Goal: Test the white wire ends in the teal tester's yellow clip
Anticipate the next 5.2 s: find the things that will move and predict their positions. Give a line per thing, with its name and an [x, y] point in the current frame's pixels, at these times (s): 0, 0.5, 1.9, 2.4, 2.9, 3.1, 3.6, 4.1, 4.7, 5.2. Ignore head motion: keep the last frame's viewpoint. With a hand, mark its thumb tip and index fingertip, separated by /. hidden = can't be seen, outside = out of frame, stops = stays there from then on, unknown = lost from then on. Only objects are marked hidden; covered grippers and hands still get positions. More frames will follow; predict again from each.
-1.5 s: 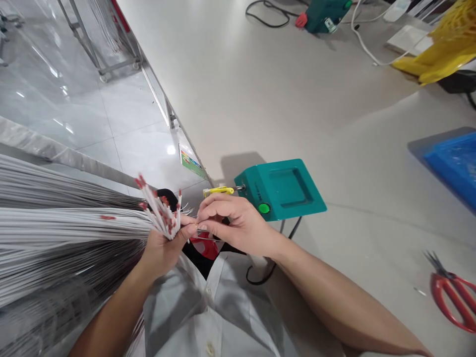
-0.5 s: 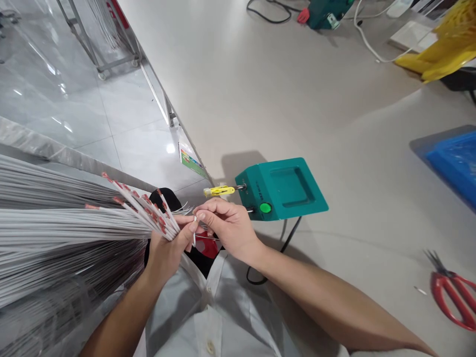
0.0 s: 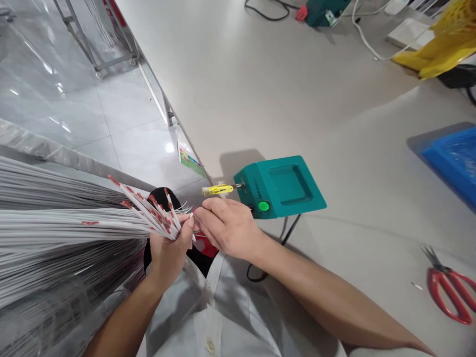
bundle of white wires with red tips: [158, 220] [158, 220] [161, 219] [165, 215] [163, 218] [154, 218] [156, 211] [164, 193] [174, 192] [167, 197]
right hand: [199, 221]/[195, 218] [196, 212]/[196, 220] [204, 217]/[201, 224] [196, 217]/[194, 213] [204, 221]/[207, 227] [203, 206]/[196, 205] [221, 203]/[215, 193] [226, 191]/[227, 188] [227, 191]/[229, 190] [217, 204]/[217, 176]

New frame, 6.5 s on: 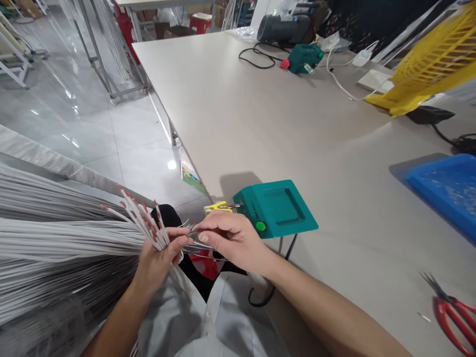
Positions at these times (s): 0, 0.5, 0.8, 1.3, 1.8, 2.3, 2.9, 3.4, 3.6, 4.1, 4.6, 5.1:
bundle of white wires with red tips: [151, 229] [160, 228] [159, 227] [168, 228] [158, 231] [159, 232] [158, 234] [155, 230] [159, 233] [162, 233] [167, 220] [176, 211]
left hand: [185, 236]/[187, 232] [189, 232]/[197, 240] [189, 227]/[193, 221] [201, 231]/[203, 235] [190, 232]/[191, 239] [191, 239]/[194, 246] [194, 236]/[199, 240] [186, 229]/[191, 234] [191, 234]/[197, 239] [193, 234]/[196, 236] [198, 223]/[194, 208] [206, 217]/[200, 201]
right hand: [199, 234]/[192, 234] [196, 226]/[199, 239] [196, 232]/[192, 243] [199, 226]/[197, 234] [201, 224]/[194, 231] [193, 240]/[191, 241] [199, 233]/[192, 235] [206, 235]/[201, 243] [199, 233]/[195, 221] [204, 234]/[205, 236] [231, 210]/[228, 208] [231, 205]/[229, 207]

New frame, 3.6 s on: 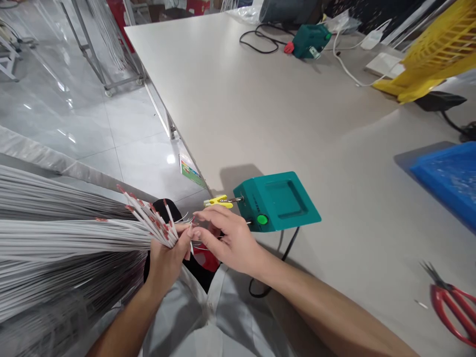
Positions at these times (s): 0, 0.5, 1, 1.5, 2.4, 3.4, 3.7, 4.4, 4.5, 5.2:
bundle of white wires with red tips: [158, 229] [162, 229] [166, 216] [175, 206] [164, 212] [155, 226] [177, 230] [153, 224] [154, 224] [153, 228]
left hand: [192, 230]/[197, 234] [193, 229]/[197, 231] [198, 218]/[194, 203] [206, 212]/[200, 195] [195, 216]/[188, 205] [190, 229]/[191, 222] [210, 246]/[202, 255] [189, 221]/[193, 219] [191, 220]/[192, 218] [189, 227]/[191, 229]
right hand: [200, 228]/[195, 216] [204, 229]/[206, 231] [232, 204]/[229, 202] [232, 199]/[229, 201] [214, 217]/[214, 191] [212, 216]/[207, 215] [193, 228]/[192, 234] [200, 225]/[192, 230] [204, 218]/[195, 221] [198, 220]/[192, 225]

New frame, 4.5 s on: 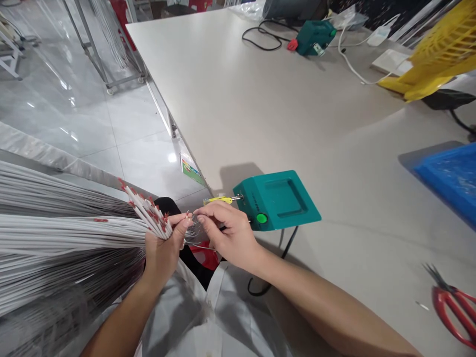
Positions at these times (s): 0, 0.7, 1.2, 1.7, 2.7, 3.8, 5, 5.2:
bundle of white wires with red tips: [153, 221] [152, 225] [148, 230] [147, 228] [149, 226] [150, 227] [153, 228] [164, 227]
left hand: [190, 218]/[191, 216] [188, 225]/[189, 227] [187, 225]/[188, 224] [185, 226]/[188, 227] [189, 231]/[190, 236] unknown
right hand: [202, 216]/[194, 219] [197, 218]/[191, 223] [196, 220]/[191, 221] [200, 219]/[194, 222] [191, 229]/[188, 232] [195, 221]/[194, 229] [200, 225]/[195, 222] [200, 228]/[196, 232]

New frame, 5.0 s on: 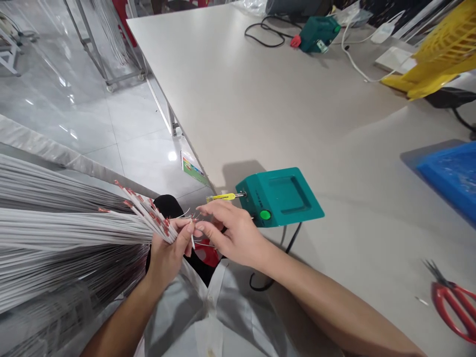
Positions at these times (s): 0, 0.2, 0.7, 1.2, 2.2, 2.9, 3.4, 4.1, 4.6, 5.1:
bundle of white wires with red tips: [156, 224] [167, 223] [163, 210] [169, 202] [176, 203] [153, 220] [160, 225] [155, 217] [155, 217] [175, 222]
left hand: [193, 224]/[196, 228] [202, 227]/[204, 232] [196, 213]/[191, 197] [203, 207]/[198, 192] [208, 207]/[201, 193] [190, 223]/[191, 226] [201, 236]/[202, 233] [182, 212]/[187, 207] [192, 214]/[194, 213] [202, 232]/[205, 240]
right hand: [203, 221]/[198, 217] [203, 224]/[200, 228] [230, 199]/[222, 194] [227, 202]/[232, 200] [224, 208]/[224, 187] [192, 224]/[186, 220] [216, 211]/[212, 210] [202, 212]/[209, 221] [205, 214]/[196, 212] [210, 225]/[210, 233]

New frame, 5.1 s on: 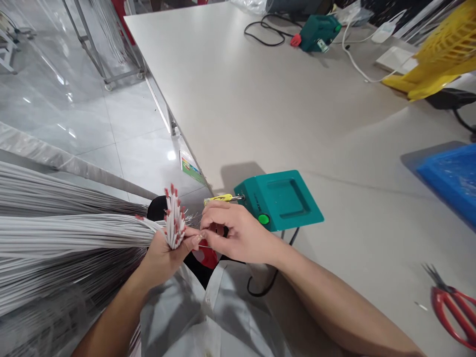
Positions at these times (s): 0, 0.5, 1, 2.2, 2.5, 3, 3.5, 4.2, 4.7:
bundle of white wires with red tips: [171, 226] [151, 220] [164, 230] [154, 231] [150, 229] [157, 231] [153, 230] [158, 232] [160, 231]
left hand: [199, 237]/[202, 245] [186, 225]/[184, 232] [196, 239]/[199, 242] [188, 229]/[192, 231] [189, 228]/[194, 229] [194, 229]/[197, 232] [189, 227]/[192, 229] [193, 235]/[193, 239] [194, 232]/[192, 238]
right hand: [207, 230]/[207, 238] [205, 227]/[196, 224] [201, 236]/[198, 243] [204, 231]/[196, 226] [203, 225]/[197, 215] [197, 221]/[195, 225] [203, 226]/[196, 225] [200, 230]/[196, 237] [197, 229]/[195, 237]

